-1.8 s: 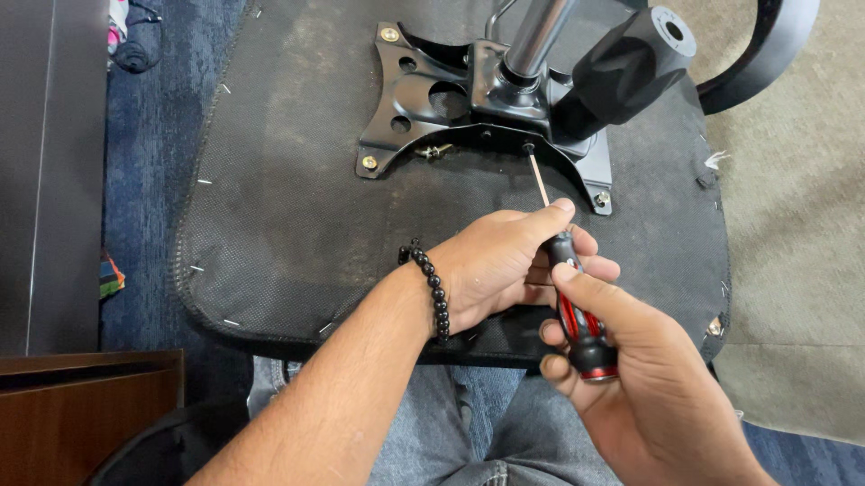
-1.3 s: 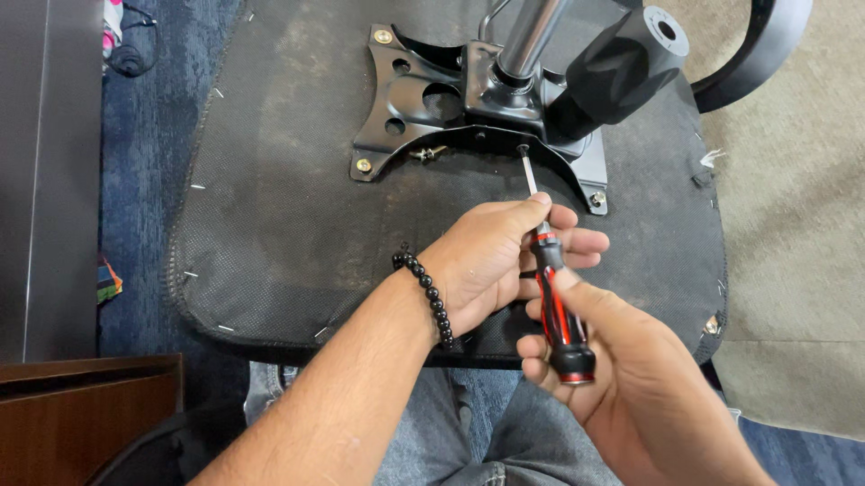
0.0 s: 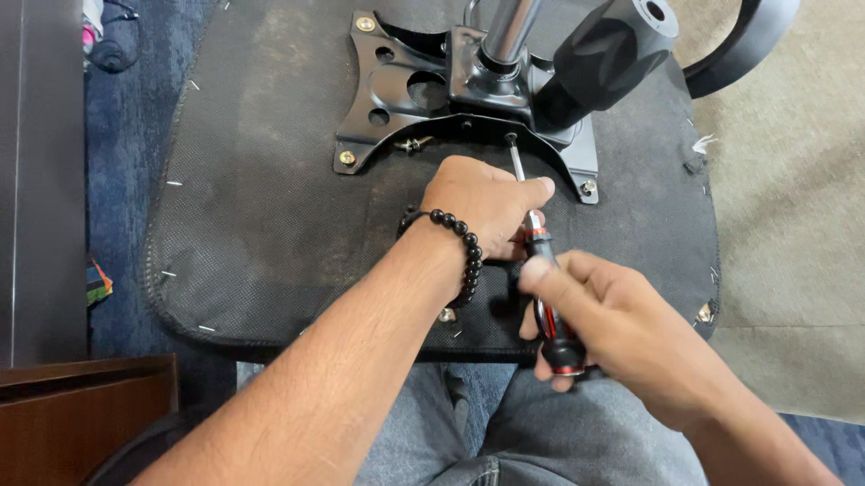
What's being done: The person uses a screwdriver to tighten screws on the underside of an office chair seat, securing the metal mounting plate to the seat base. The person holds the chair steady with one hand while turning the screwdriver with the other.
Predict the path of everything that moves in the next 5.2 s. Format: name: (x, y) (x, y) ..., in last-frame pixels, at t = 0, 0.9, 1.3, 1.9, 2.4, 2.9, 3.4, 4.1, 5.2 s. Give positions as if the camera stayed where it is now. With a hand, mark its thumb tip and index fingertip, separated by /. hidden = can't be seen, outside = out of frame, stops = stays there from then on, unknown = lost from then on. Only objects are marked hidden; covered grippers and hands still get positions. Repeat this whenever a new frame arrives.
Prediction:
left hand: (549, 182)/(542, 211) (539, 168)/(532, 212) (539, 169)/(531, 210) (534, 181)/(538, 217) (542, 189)/(535, 226) (539, 205)/(543, 223) (546, 197)/(544, 220) (541, 186)/(537, 213) (532, 182)/(541, 214)
right hand: (535, 275)/(536, 315) (575, 236)/(520, 266) (556, 251)/(551, 287) (537, 282)/(543, 299) (530, 270)/(525, 292) (544, 269)/(541, 286) (562, 275)/(543, 292) (551, 269)/(520, 303) (555, 265)/(533, 293)

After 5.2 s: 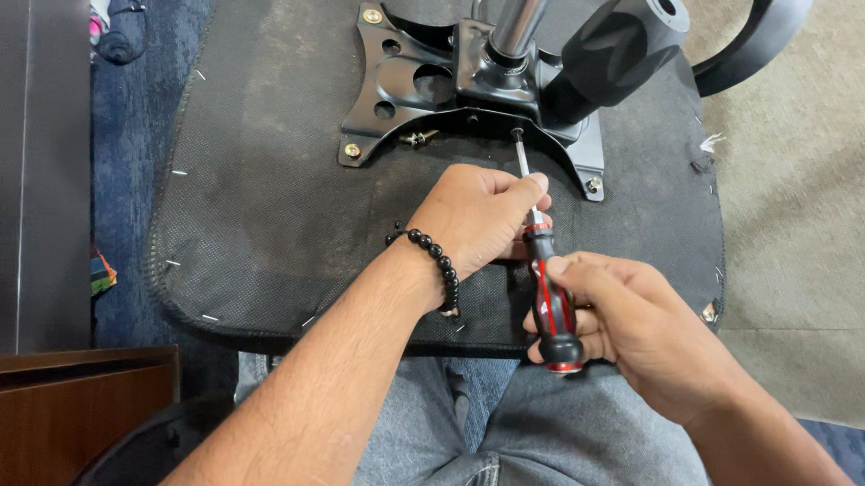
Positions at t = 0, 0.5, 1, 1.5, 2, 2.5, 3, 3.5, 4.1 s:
red and black screwdriver: (542, 250) (561, 249) (566, 249) (568, 249) (568, 249) (565, 245) stops
left hand: (540, 179)/(548, 211) (556, 176)/(550, 219) (567, 192)/(559, 225) (589, 212)/(558, 247) (579, 229)/(565, 245) (577, 223)/(564, 242) (586, 222)/(554, 252) (571, 234)/(564, 244) (577, 224)/(559, 240)
right hand: (562, 262)/(539, 290) (580, 258)/(553, 280) (568, 259)/(565, 244) (591, 265)/(581, 259) (604, 252)/(561, 283) (596, 275)/(568, 290) (575, 275)/(549, 305) (579, 267)/(554, 299) (576, 270)/(557, 286)

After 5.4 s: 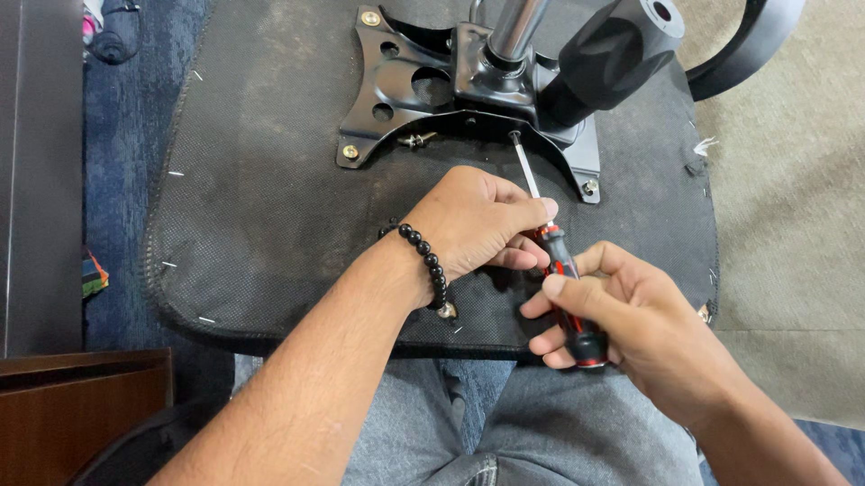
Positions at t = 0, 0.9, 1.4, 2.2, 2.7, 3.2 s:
left hand: (553, 204)/(549, 231) (586, 228)/(548, 247) (572, 226)/(556, 243) (576, 230)/(548, 252) (573, 217)/(557, 250) (583, 213)/(548, 264)
right hand: (563, 278)/(556, 284) (576, 271)/(560, 292) (592, 258)/(559, 277) (571, 267)/(552, 295) (608, 240)/(551, 286) (588, 253)/(536, 300)

